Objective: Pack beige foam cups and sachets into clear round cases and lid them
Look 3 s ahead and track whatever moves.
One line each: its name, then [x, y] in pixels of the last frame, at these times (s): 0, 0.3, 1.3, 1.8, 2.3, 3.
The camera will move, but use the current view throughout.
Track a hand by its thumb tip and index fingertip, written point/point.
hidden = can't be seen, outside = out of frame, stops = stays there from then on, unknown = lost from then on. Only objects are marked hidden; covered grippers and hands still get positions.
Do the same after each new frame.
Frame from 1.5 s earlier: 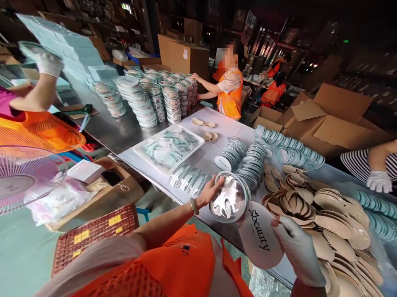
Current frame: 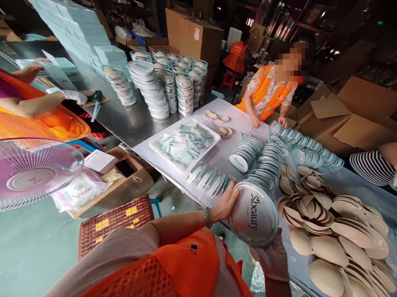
clear round case: [253, 214] [248, 212] [245, 209] [249, 206] [249, 210] [246, 158]
round white Sbeauty label card: [254, 215] [249, 212] [245, 210] [248, 207] [247, 211] [245, 161]
left hand: [238, 186]/[242, 189] [236, 186]/[240, 188] [231, 184]/[235, 177] [238, 179]/[242, 180] [243, 189]/[243, 180] [235, 172]/[227, 163]
right hand: [271, 227]/[256, 224] [261, 230]/[249, 233] [251, 230]/[249, 231] [252, 228]/[243, 225] unknown

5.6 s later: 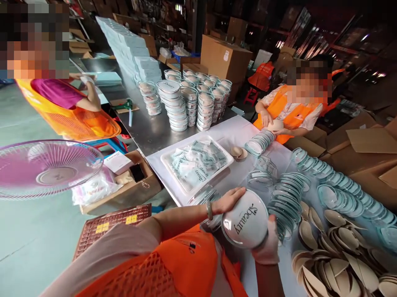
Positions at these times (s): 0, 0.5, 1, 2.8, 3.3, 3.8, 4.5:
clear round case with Sbeauty label: [246, 219] [246, 208] [256, 202] [258, 184] [258, 184] [258, 184] hidden
clear round case with Sbeauty label: hidden hidden hidden [236, 221] [233, 207] [255, 222] [255, 192]
left hand: [246, 188]/[249, 197] [242, 182]/[244, 188] [244, 183]/[245, 179] [243, 190]/[243, 197] unknown

